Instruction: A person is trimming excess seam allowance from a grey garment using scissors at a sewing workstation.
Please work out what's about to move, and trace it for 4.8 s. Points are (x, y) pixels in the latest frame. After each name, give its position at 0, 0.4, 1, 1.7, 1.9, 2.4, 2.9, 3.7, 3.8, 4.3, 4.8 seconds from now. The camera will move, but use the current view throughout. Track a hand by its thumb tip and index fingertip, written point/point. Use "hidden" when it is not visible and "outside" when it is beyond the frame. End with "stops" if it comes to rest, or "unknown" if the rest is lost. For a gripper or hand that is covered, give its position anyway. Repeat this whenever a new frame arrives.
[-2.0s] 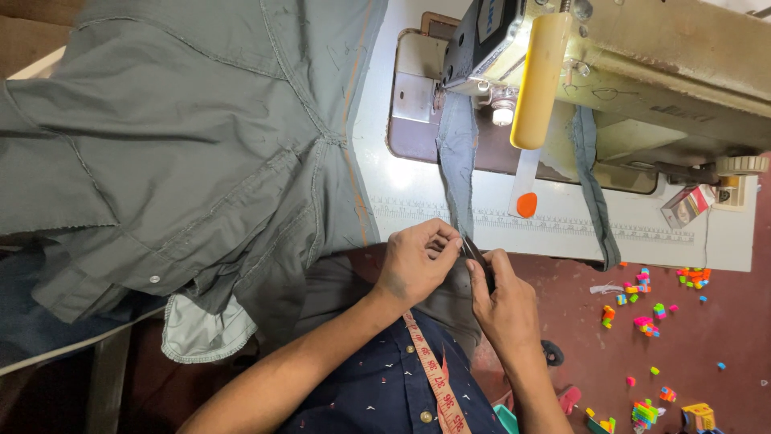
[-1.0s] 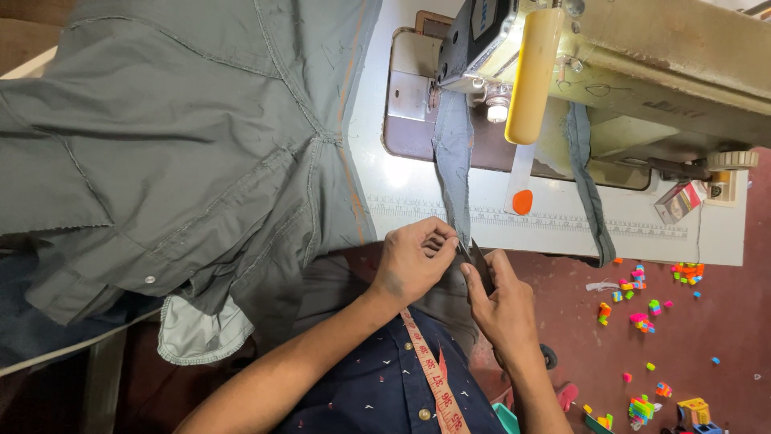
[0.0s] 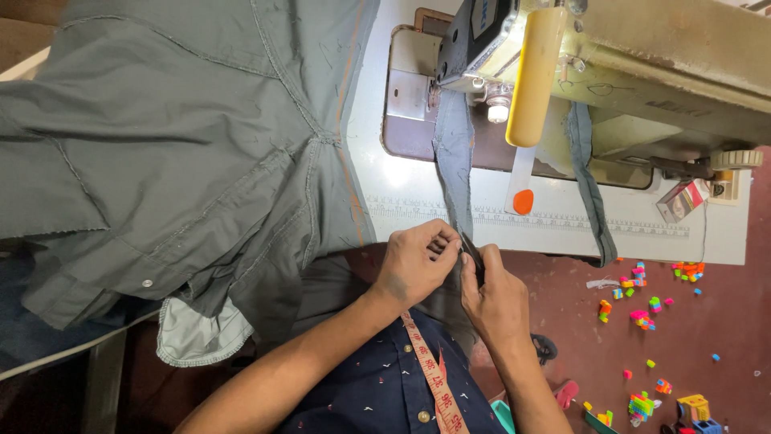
large tailor's scissors: (478, 266) (488, 267) (480, 260) (487, 271) (484, 271) (483, 271) (488, 273) (488, 270) (487, 268) (490, 257) (490, 255)
left hand: (457, 241)/(455, 248) (462, 234)/(463, 230) (479, 234)/(470, 226) (469, 236)/(464, 227) (471, 238)/(467, 228) (463, 237)/(466, 221) (462, 234)/(464, 222) (466, 235)/(468, 225) (465, 234)/(466, 224) (463, 237)/(464, 225) (464, 232)/(455, 246)
right hand: (463, 261)/(474, 270) (474, 256)/(478, 268) (480, 258)/(469, 266) (473, 261)/(476, 274) (475, 259)/(475, 271) (474, 262)/(471, 275) (474, 262)/(474, 275) (474, 254)/(476, 265) (474, 252)/(474, 264) (485, 252)/(478, 262) (482, 249)/(474, 253)

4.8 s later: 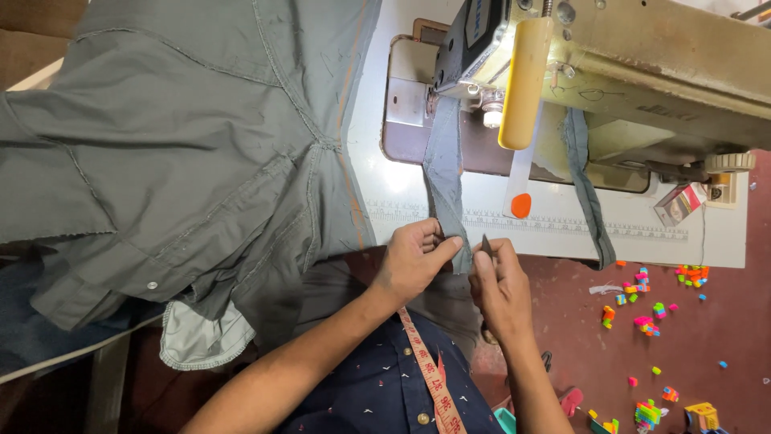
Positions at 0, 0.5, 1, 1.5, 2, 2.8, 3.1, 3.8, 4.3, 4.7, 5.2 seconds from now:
grey fabric strip: (443, 169) (444, 171) (444, 170) (444, 171) (445, 173) (444, 176) (444, 176) (419, 149) (432, 153) (411, 181) (410, 174)
large tailor's scissors: (489, 258) (491, 277) (491, 276) (489, 270) (484, 267) (486, 271) (481, 265) (536, 250) (541, 193) stops
orange tailor's chalk: (520, 205) (520, 205) (520, 205) (520, 205) (520, 205) (520, 205) (520, 205) (530, 197) (544, 145) stops
left hand: (464, 235)/(454, 249) (461, 240)/(455, 249) (461, 238)/(455, 248) (462, 243)/(454, 253) (458, 245)/(450, 250) (456, 250)/(447, 255) (466, 249)/(453, 258) (408, 192)/(401, 198) (446, 214)/(445, 194) (431, 192)/(425, 187) (390, 112)/(354, 67)
right hand: (481, 252)/(474, 256) (473, 268)/(482, 280) (475, 262)/(480, 276) (473, 256)/(477, 269) (478, 258)/(473, 272) (475, 259)/(476, 263) (476, 260)/(473, 265) (482, 201)/(482, 203) (462, 211)/(454, 220) (446, 270)/(447, 289) (445, 270)/(453, 287)

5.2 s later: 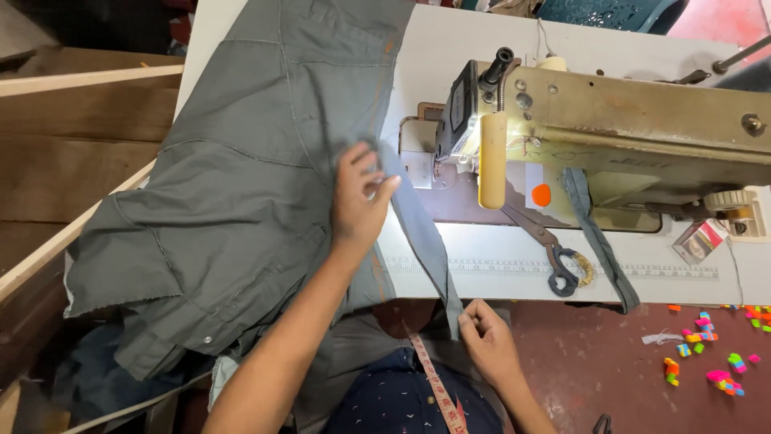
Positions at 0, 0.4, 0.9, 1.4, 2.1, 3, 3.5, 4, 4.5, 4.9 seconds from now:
grey fabric strip: (419, 229) (420, 225) (413, 240) (409, 236) (394, 204) (380, 188) (380, 192) (402, 213) stops
large tailor's scissors: (546, 239) (546, 239) (546, 239) (546, 239) (546, 239) (546, 239) (546, 239) (546, 239) (543, 271) (506, 340)
left hand: (395, 180)/(364, 147) (450, 279)/(432, 278) (416, 289)/(417, 283) (380, 186)/(376, 174) (426, 250)/(421, 220) (423, 221)/(420, 223) (434, 222)/(433, 219) (455, 267)/(439, 232) (454, 276)/(435, 226) (457, 278)/(436, 225)
right hand: (462, 316)/(471, 332) (450, 318)/(459, 332) (435, 271)/(426, 262) (462, 277)/(464, 265) (555, 277)/(564, 260) (463, 263)/(463, 259) (465, 271)/(469, 262) (543, 274)/(543, 258) (563, 319)/(559, 306) (539, 380)/(529, 383)

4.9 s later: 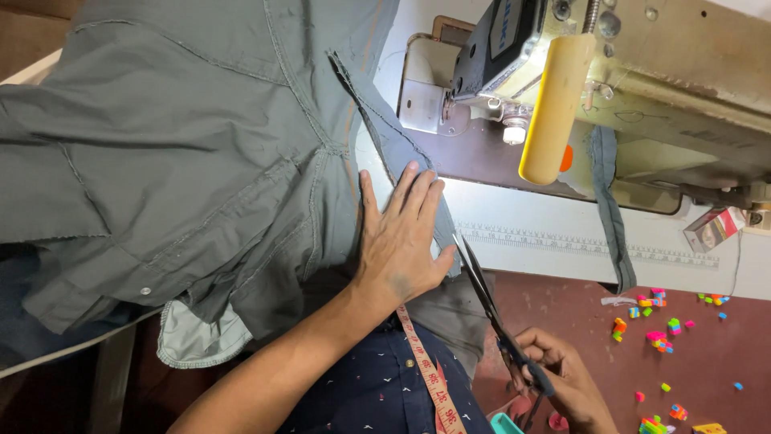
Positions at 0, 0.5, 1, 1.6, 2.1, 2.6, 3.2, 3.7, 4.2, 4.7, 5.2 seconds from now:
grey fabric strip: (401, 154) (402, 156) (402, 155) (403, 157) (401, 158) (411, 169) stops
left hand: (454, 246)/(440, 181) (454, 245)/(440, 182) (455, 249)/(440, 182) (457, 247)/(440, 182) (456, 254)/(438, 185) (445, 239)/(451, 238) (449, 251)/(447, 230) stops
right hand: (524, 363)/(510, 360) (524, 369)/(513, 369) (526, 369)/(517, 370) (521, 368)/(513, 358) (521, 361)/(508, 351) (527, 372)/(511, 369) (506, 364)/(493, 354) (508, 362)/(489, 347) (511, 369)/(500, 361) (514, 374)/(498, 365) (511, 372)/(495, 365)

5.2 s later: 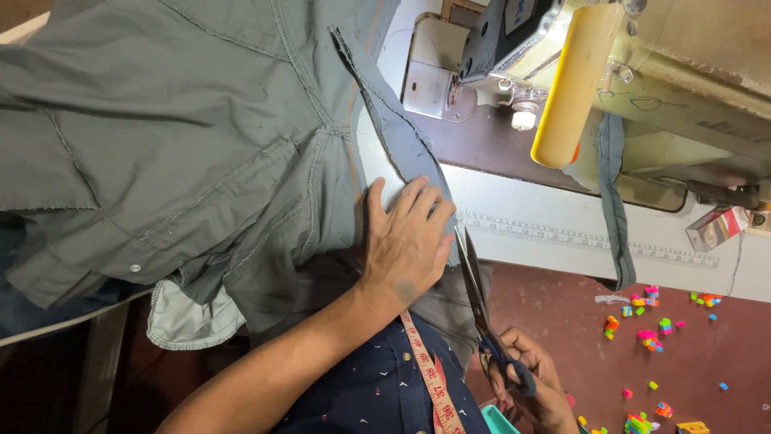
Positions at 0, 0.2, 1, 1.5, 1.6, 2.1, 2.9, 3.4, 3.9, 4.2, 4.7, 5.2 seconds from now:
large tailor's scissors: (481, 316) (482, 317) (477, 306) (474, 296) (475, 295) (474, 289) (469, 299) (466, 291) stops
left hand: (448, 238)/(448, 215) (448, 239)/(447, 216) (448, 238)/(448, 206) (448, 239)/(444, 199) (448, 237)/(443, 192) (448, 238)/(441, 187) (442, 237)/(440, 201) (443, 242)/(436, 193) (440, 222)/(433, 178) (437, 225)/(432, 181) (438, 235)/(430, 186) (432, 214)/(426, 179)
right hand: (506, 364)/(490, 356) (511, 364)/(490, 356) (501, 353)/(490, 350) (494, 342)/(488, 339) (497, 342)/(490, 338) (497, 333)/(487, 330) (492, 340)/(480, 339) (485, 337)/(476, 332) stops

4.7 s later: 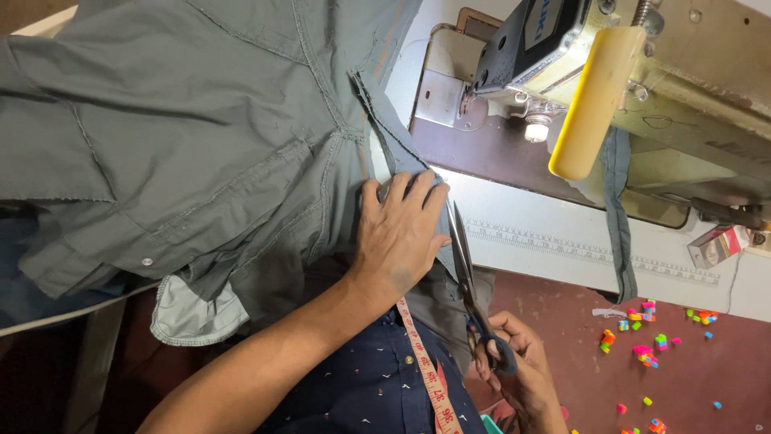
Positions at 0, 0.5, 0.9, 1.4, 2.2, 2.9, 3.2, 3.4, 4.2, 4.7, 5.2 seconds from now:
left hand: (447, 240)/(442, 191) (442, 219)/(438, 184) (441, 230)/(442, 191) (440, 233)/(441, 200) (441, 235)/(440, 197) (443, 234)/(440, 194) (443, 233)/(441, 184) (443, 233)/(440, 184) (443, 234)/(439, 185) (445, 222)/(441, 198) (442, 220)/(435, 193)

